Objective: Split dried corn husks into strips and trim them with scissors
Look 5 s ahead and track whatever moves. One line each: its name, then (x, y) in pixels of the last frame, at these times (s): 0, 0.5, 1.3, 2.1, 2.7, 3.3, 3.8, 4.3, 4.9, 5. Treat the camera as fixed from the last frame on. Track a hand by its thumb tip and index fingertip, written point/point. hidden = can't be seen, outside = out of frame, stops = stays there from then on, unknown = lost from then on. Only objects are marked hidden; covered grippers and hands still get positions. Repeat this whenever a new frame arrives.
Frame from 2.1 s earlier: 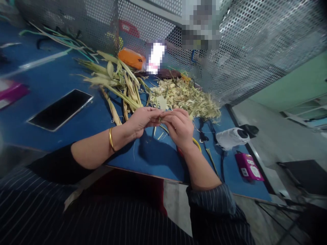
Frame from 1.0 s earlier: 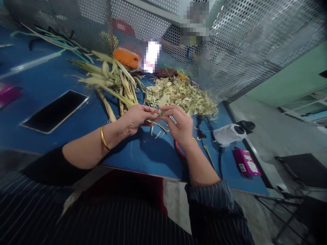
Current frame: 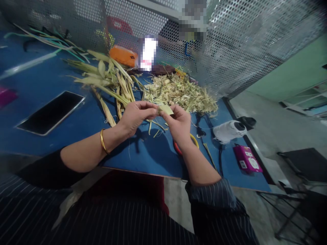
small pale corn husk strip: (164, 110) (163, 110) (160, 113) (157, 112) (159, 112) (165, 112) (158, 112) (158, 112) (161, 111) (161, 109)
left hand: (161, 112)/(159, 110) (162, 112)/(159, 110) (165, 115)/(155, 116) (157, 113)/(155, 114) (161, 111)/(159, 115) (166, 115)/(160, 116) (158, 111)/(155, 116) (160, 112)/(157, 115) stops
right hand: (161, 112)/(165, 116) (161, 111)/(167, 109) (159, 114)/(167, 112) (162, 114)/(157, 116) (161, 113)/(163, 114) (161, 113)/(166, 111) (161, 115)/(158, 116) (162, 114)/(159, 115) (160, 112)/(166, 112) (160, 112)/(165, 113)

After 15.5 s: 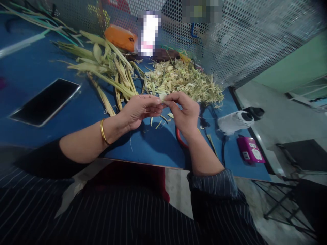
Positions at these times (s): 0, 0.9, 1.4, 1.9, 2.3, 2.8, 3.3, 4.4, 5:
small pale corn husk strip: (163, 99) (164, 101) (161, 101) (162, 101) (164, 102) (155, 99) (156, 102) (160, 101) (163, 105)
left hand: (162, 102)/(161, 104) (166, 103)/(163, 105) (163, 101)/(161, 102) (163, 102)/(163, 104) (164, 100)/(162, 101) (158, 97)/(157, 98) (155, 96)/(156, 98) (163, 97)/(163, 98) (165, 95)/(166, 105)
right hand: (168, 101)/(165, 104) (165, 100)/(168, 95) (165, 102)/(164, 105) (164, 100)/(163, 97) (166, 100)/(168, 106) (188, 85)/(185, 94) (164, 105)/(167, 110) (169, 101)/(170, 106) (167, 102)/(170, 105)

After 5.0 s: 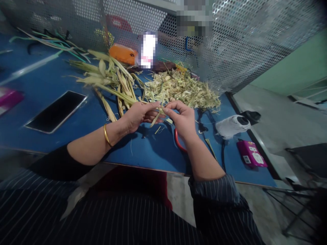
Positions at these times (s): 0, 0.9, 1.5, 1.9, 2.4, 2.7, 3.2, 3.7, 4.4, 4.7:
left hand: (162, 103)/(163, 112) (161, 110)/(162, 109) (162, 110)/(164, 112) (163, 112)/(166, 112) (165, 114)/(165, 112) (161, 117)/(162, 117) (161, 121)/(163, 121) (162, 110)/(163, 114) (161, 107)/(162, 111) (164, 110)/(163, 112)

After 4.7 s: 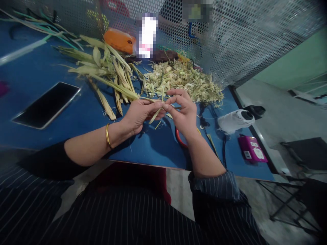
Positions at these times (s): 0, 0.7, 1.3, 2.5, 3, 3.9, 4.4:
small pale corn husk strip: (161, 105) (159, 105) (160, 104) (163, 104) (169, 104) (165, 107) (165, 104)
left hand: (166, 103)/(164, 106) (164, 100)/(162, 105) (161, 99)/(159, 107) (165, 106)/(163, 109) (170, 108)/(164, 108) (168, 107)/(164, 110) (167, 107)/(162, 112)
right hand: (164, 104)/(166, 107) (164, 104)/(163, 104) (166, 104)/(163, 105) (164, 103)/(169, 108) (166, 99)/(172, 93) (166, 102)/(170, 103) (169, 99)/(168, 100)

